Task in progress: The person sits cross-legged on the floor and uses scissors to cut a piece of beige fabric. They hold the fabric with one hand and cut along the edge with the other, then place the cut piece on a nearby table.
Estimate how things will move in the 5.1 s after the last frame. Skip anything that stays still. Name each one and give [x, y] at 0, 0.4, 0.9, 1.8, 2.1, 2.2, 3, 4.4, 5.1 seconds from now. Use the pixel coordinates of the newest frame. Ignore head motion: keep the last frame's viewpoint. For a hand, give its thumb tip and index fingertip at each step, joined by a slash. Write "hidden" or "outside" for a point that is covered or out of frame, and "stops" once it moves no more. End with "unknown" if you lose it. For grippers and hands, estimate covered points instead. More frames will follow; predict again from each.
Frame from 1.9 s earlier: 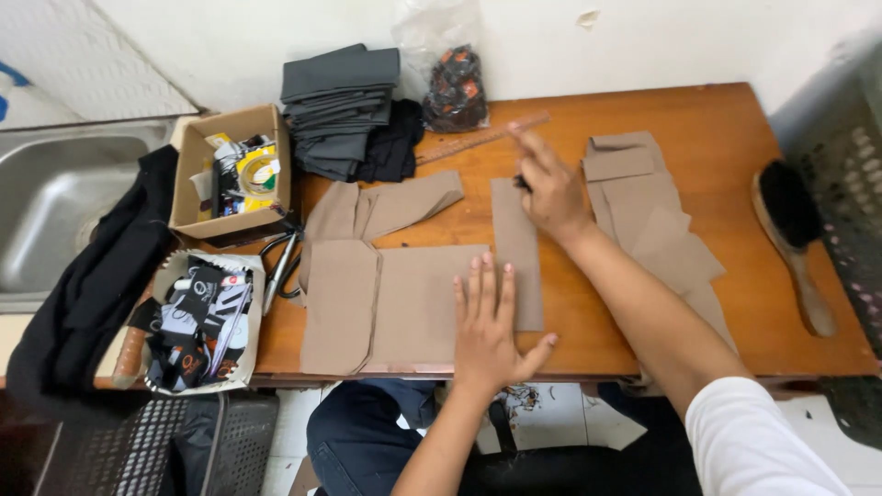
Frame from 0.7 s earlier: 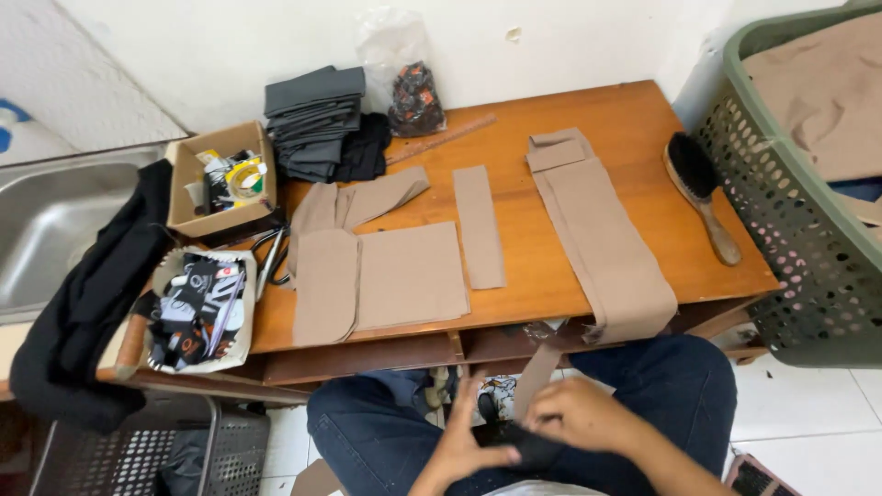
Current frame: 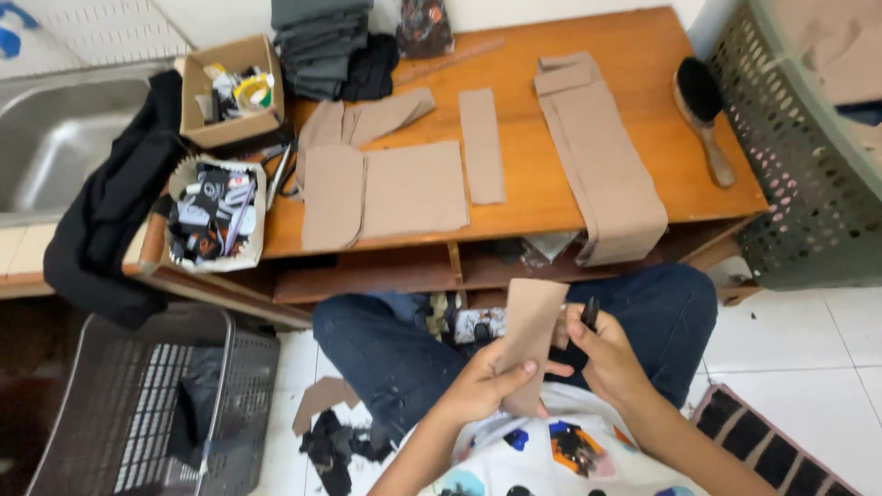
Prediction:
beige fabric strip: [529, 338] [559, 344] [561, 313] [493, 347] [489, 332] [499, 342] [520, 352] [497, 346] [508, 352]
black thread snips: [590, 314] [635, 286] [677, 255] [605, 326] [590, 341] [594, 339] [610, 327] [605, 341] [596, 334]
left hand: [537, 368]/[552, 338] [549, 397]/[561, 379] [508, 411]/[509, 389] [503, 340]/[522, 332] [528, 362]/[528, 350] [539, 371]/[530, 353] [559, 398]/[551, 361] [530, 365]/[521, 351] [542, 379]/[522, 343]
right hand: [567, 321]/[574, 330] [578, 292]/[626, 313] [626, 247]/[664, 277] [570, 345]/[586, 352] [535, 370]/[590, 365] [538, 365]/[593, 363] [557, 329]/[604, 354] [547, 361]/[607, 369] [543, 354]/[601, 358]

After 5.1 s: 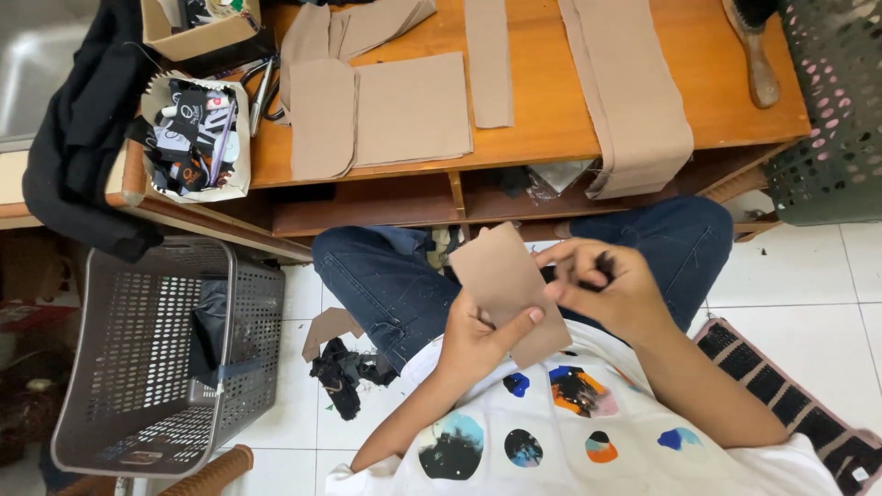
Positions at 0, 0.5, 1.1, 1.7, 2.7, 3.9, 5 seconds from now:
beige fabric strip: [507, 287] [523, 298] [519, 294] [521, 312] [456, 296] [494, 297] [528, 305]
black thread snips: [604, 267] [623, 232] [615, 248] [598, 261] [751, 237] [622, 263] [619, 230]
left hand: [543, 312]/[524, 276] [559, 320]/[537, 279] [527, 295]/[526, 278] [522, 286]/[527, 265] [441, 252]/[467, 243] [517, 306]/[505, 261] [554, 356]/[547, 311]
right hand: [545, 287]/[607, 292] [565, 242]/[615, 260] [542, 271]/[608, 280] [535, 282]/[597, 289] [672, 226]/[685, 247] [566, 284]/[619, 286] [554, 244]/[615, 258]

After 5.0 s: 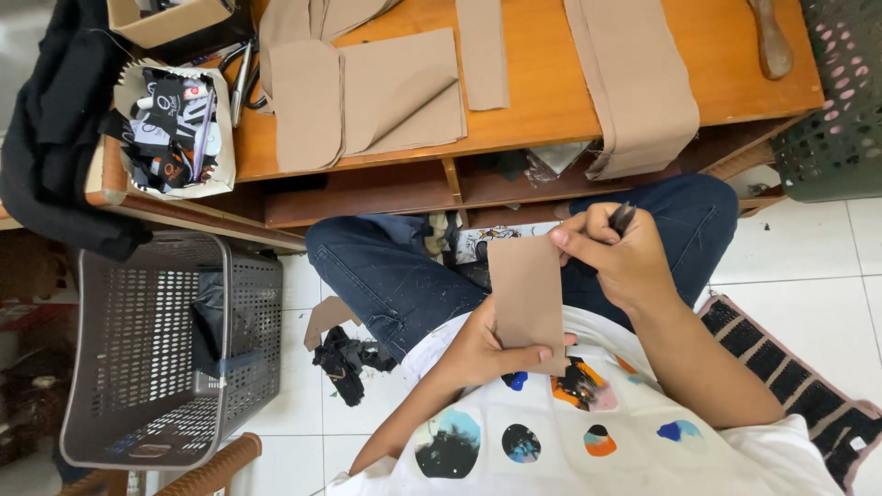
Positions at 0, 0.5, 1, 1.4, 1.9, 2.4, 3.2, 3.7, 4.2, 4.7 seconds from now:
beige fabric strip: [526, 300] [524, 316] [417, 266] [462, 270] [496, 298] [465, 265] [490, 282] [485, 291] stops
black thread snips: [622, 219] [642, 236] [757, 218] [670, 239] [561, 266] [557, 295] [584, 299] [612, 290] [610, 284] [604, 280]
left hand: [554, 354]/[546, 307] [494, 294]/[500, 319] [383, 268]/[409, 243] [430, 240]/[465, 233] [458, 281]/[501, 278] [429, 240]/[484, 224] [503, 310]/[522, 252] [527, 318]/[503, 245] [531, 331]/[495, 244] [534, 336]/[502, 249]
right hand: [553, 236]/[617, 249] [569, 247]/[637, 268] [765, 183]/[785, 217] [545, 320]/[580, 302] [517, 293]/[566, 290] [524, 335]/[569, 312] [533, 315]/[592, 324] [547, 312]/[611, 316] [546, 308]/[611, 311] [546, 297]/[605, 310]

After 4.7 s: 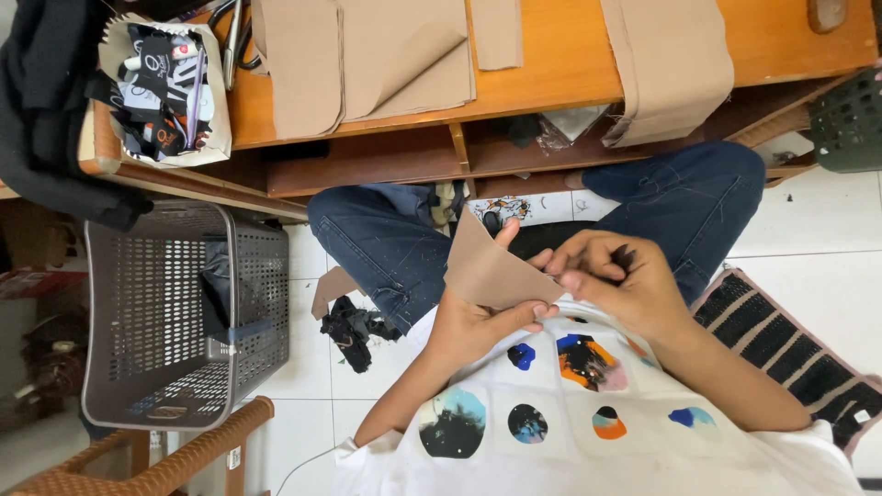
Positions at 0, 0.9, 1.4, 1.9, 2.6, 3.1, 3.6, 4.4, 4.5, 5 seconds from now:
beige fabric strip: [493, 270] [512, 278] [513, 280] [512, 277] [491, 278] [511, 265] [543, 274] [551, 236] [562, 234] [530, 256]
black thread snips: [622, 258] [644, 238] [612, 263] [634, 247] [637, 251] [677, 210] [756, 167] [671, 209] [677, 219] [671, 199]
left hand: [543, 315]/[511, 223] [552, 330]/[524, 223] [548, 331]/[518, 225] [556, 341]/[525, 220] [519, 281]/[535, 235] [556, 298]/[578, 268] [561, 321]/[572, 308] [559, 272]/[581, 255] [558, 266]/[570, 249] [560, 258]/[553, 235]
right hand: [558, 275]/[621, 289] [577, 234]/[637, 264] [548, 276]/[615, 291] [565, 245]/[627, 279] [573, 241]/[634, 279] [619, 191]/[663, 241] [674, 166]/[717, 197] [609, 226]/[665, 253] [616, 238]/[674, 261] [619, 215]/[677, 236]

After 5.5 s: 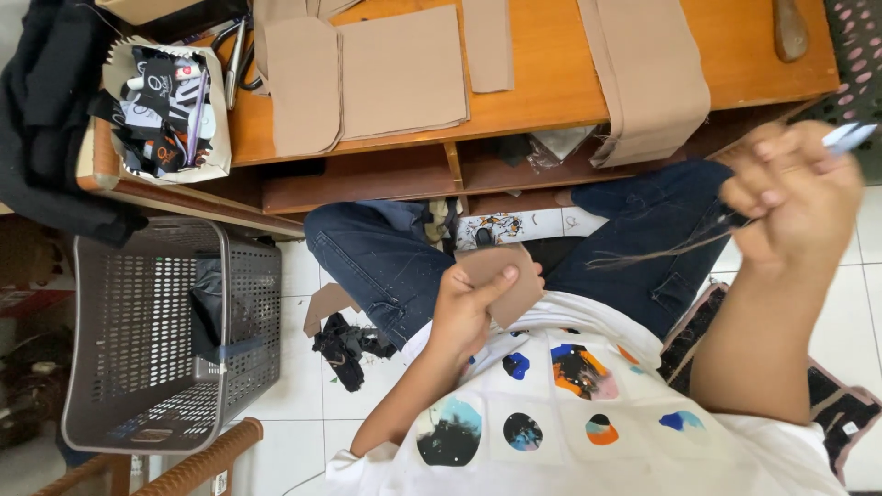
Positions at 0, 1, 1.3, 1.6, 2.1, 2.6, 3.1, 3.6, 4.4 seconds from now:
beige fabric strip: [502, 280] [488, 247] [477, 181] [530, 76] [531, 69] [534, 71] [534, 67] [536, 80] [536, 81]
black thread snips: [841, 141] [572, 265] [565, 231] [574, 166] [577, 162] [580, 204] [574, 194] stops
left hand: [510, 269]/[516, 253] [456, 224]/[472, 186] [458, 135]/[466, 98] outside [511, 148]/[512, 138] [563, 158]/[555, 145] [566, 147]/[554, 138] [564, 158]/[552, 156] [565, 159]/[555, 160]
right hand: [763, 141]/[788, 167] [532, 293]/[578, 291] [519, 247]/[564, 252] [544, 157]/[579, 171] [538, 163]/[569, 179] [586, 183]/[559, 199] [584, 173]/[556, 192] [578, 165]/[558, 194] [577, 165]/[561, 196]

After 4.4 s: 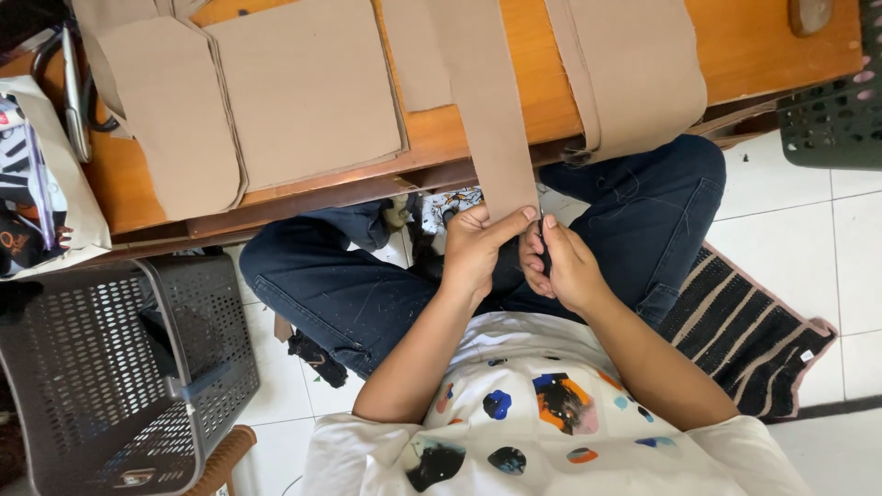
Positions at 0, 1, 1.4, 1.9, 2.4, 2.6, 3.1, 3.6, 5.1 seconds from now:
left hand: [534, 210]/[522, 206] [534, 216]/[523, 209] [534, 217]/[524, 210] [534, 217]/[524, 210] [534, 218]/[524, 213] [530, 217]/[522, 212] [535, 219]/[526, 229] stops

